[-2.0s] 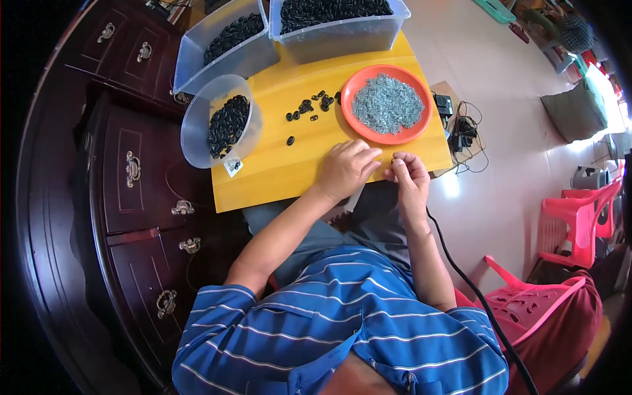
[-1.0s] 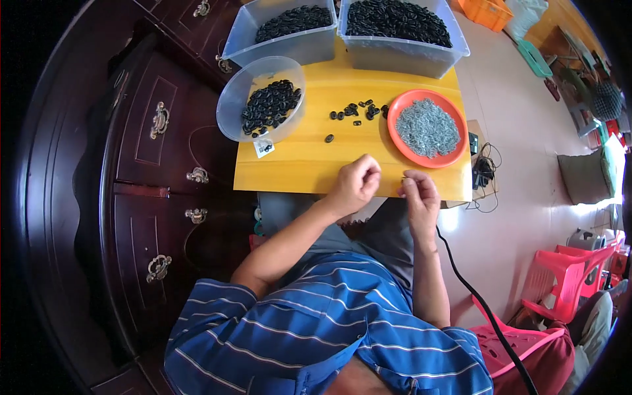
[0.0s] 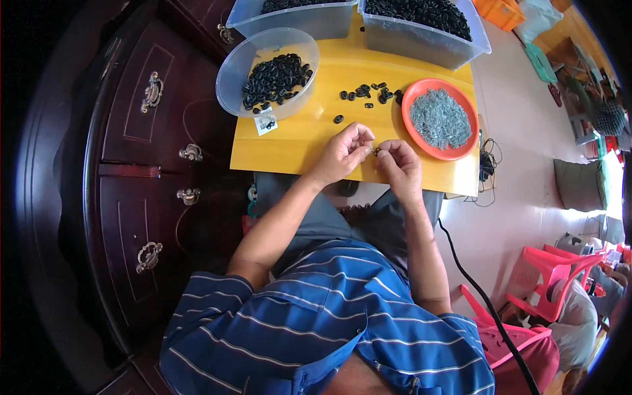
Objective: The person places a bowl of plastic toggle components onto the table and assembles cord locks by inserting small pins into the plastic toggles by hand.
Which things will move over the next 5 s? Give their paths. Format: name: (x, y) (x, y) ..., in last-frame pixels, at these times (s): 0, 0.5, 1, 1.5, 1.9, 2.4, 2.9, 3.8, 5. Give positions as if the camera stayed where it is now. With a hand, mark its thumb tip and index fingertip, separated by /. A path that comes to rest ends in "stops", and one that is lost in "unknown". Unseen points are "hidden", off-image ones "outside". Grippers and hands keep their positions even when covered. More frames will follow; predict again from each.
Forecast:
black plastic toggle plunger: (376, 151) (375, 152) (374, 151) (380, 148) (379, 149) (395, 139) (393, 134) (378, 156) (377, 155)
black oval toggle shell: (338, 118) (338, 118) (338, 118) (338, 117) (357, 134) (383, 159) (388, 179) (369, 150) (375, 154)
left hand: (371, 148)/(370, 140) (371, 148)/(369, 142) (371, 151)/(372, 138) (342, 123)/(338, 109) (337, 121)/(335, 116) (378, 158)/(382, 155) (386, 182)/(393, 173) (367, 160)/(374, 145) (376, 165)/(387, 143)
right hand: (381, 153)/(382, 150) (379, 153)/(380, 150) (379, 153)/(378, 149) (385, 150)/(384, 142) (384, 150)/(384, 143) (400, 140)/(401, 135) (399, 136)/(398, 128) (382, 156)/(385, 151) (381, 153)/(375, 155)

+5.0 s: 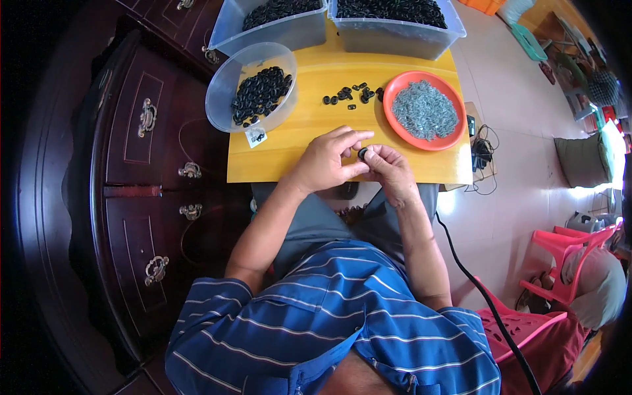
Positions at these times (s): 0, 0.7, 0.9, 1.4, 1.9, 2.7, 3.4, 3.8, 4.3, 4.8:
black oval toggle shell: (361, 153) (362, 150) (362, 151) (362, 149) (362, 149) (327, 130) hidden hidden hidden hidden
left hand: (363, 163)/(370, 141) (362, 158)/(365, 144) (362, 157)/(365, 144) (361, 156)/(365, 145) (361, 155)/(366, 145) (323, 133)/(329, 129) (342, 95)/(350, 75) (350, 119)/(358, 98) (345, 121)/(347, 109) (345, 134)/(344, 129)
right hand: (368, 152)/(363, 154) (373, 149)/(367, 154) (373, 149)/(367, 154) (373, 146)/(367, 150) (373, 147)/(366, 152) (380, 145)/(378, 137) (364, 151)/(362, 145) stops

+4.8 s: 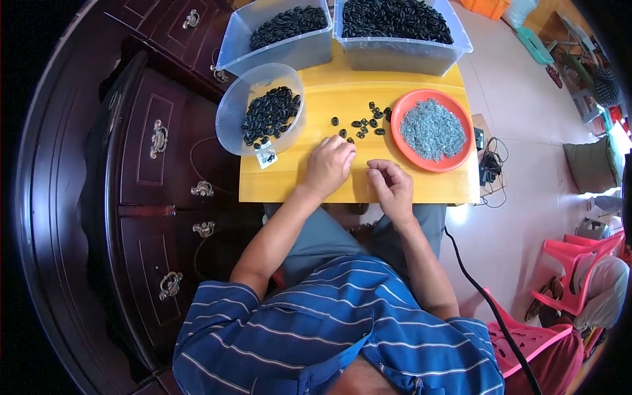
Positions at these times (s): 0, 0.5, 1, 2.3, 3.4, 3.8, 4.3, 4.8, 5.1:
left hand: (353, 155)/(352, 151) (353, 153)/(354, 147) (365, 156)/(363, 144) (400, 200)/(403, 191) (415, 170)/(418, 161) (418, 169)/(416, 163) (422, 171)/(418, 162) (417, 152)/(413, 146) (422, 151)/(416, 149)
right hand: (372, 173)/(371, 167) (381, 171)/(379, 164) (385, 172)/(384, 166) (408, 191)/(401, 187) (441, 186)/(439, 178) (440, 182)/(439, 174) stops

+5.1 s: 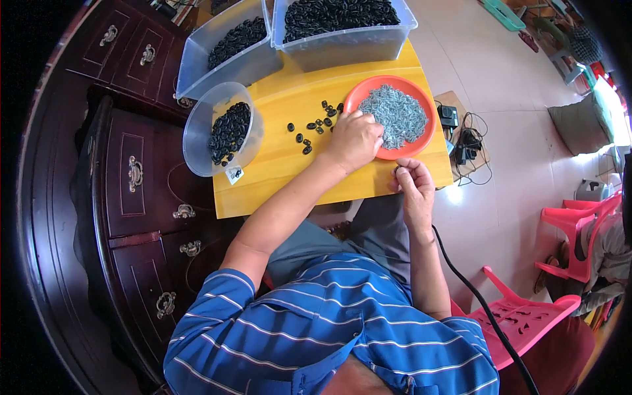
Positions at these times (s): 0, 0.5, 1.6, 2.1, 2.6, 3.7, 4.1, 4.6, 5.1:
black plastic toggle plunger: (397, 170) (397, 169) (391, 165) hidden hidden (335, 168) stops
left hand: (381, 140)/(375, 139) (386, 139)/(381, 135) (389, 156)/(392, 151) (376, 163)/(381, 157) (364, 155)/(363, 157) (325, 164)/(328, 164) stops
right hand: (402, 169)/(399, 162) (401, 168)/(398, 161) (400, 160)/(390, 161) (389, 160)/(383, 162) (392, 141)/(395, 137) (339, 169)/(340, 163) stops

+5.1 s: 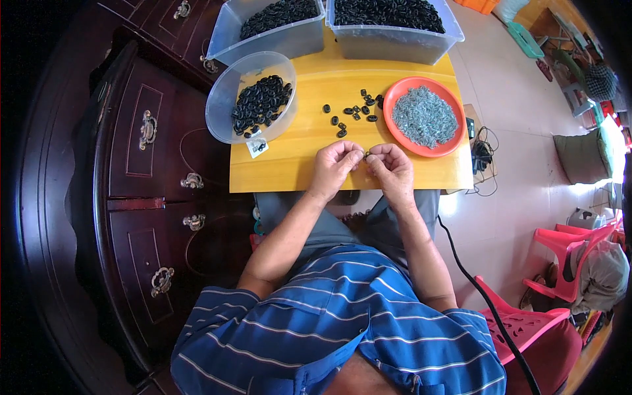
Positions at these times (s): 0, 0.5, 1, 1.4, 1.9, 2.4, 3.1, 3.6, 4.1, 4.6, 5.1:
black plastic toggle plunger: (367, 155) (368, 154) (368, 154) (370, 154) (372, 154) (374, 155) (377, 157) (395, 143) (391, 140) (388, 147) (377, 164)
black oval toggle shell: (341, 133) (341, 133) (341, 133) (341, 133) (346, 141) (351, 148) (358, 149) (390, 179) (379, 172) (368, 164) (362, 157)
left hand: (360, 152)/(362, 154) (362, 153)/(363, 154) (363, 152)/(365, 153) (340, 141)/(337, 133) (344, 137)/(343, 135) (352, 152)/(356, 142) (358, 156)/(359, 143) (388, 180)/(387, 172) (385, 187)/(390, 179) (370, 175)/(373, 158) (365, 166)/(366, 149)
right hand: (370, 157)/(372, 153) (370, 158)/(371, 155) (369, 158)/(372, 155) (373, 157)/(375, 152) (375, 157)/(377, 152) (379, 156)/(380, 151) (382, 157)/(385, 151) (400, 145)/(402, 141) (395, 144)/(397, 139) (395, 149)/(396, 144) (384, 163)/(384, 157)

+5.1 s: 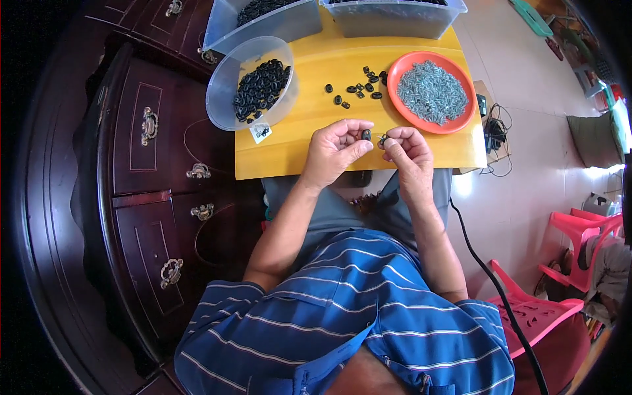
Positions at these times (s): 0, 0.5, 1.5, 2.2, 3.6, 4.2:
black plastic toggle plunger: (383, 142) (395, 136) (379, 141) stops
left hand: (370, 145)/(370, 127) (352, 138)/(355, 130) (360, 143)/(359, 127) (368, 147)/(371, 132) (368, 147)/(373, 133) (379, 151)/(382, 126)
right hand: (390, 142)/(391, 135) (401, 137)/(402, 130) (384, 142)/(385, 135) (381, 143)/(381, 137) (379, 144)/(378, 138) (381, 137)/(372, 140)

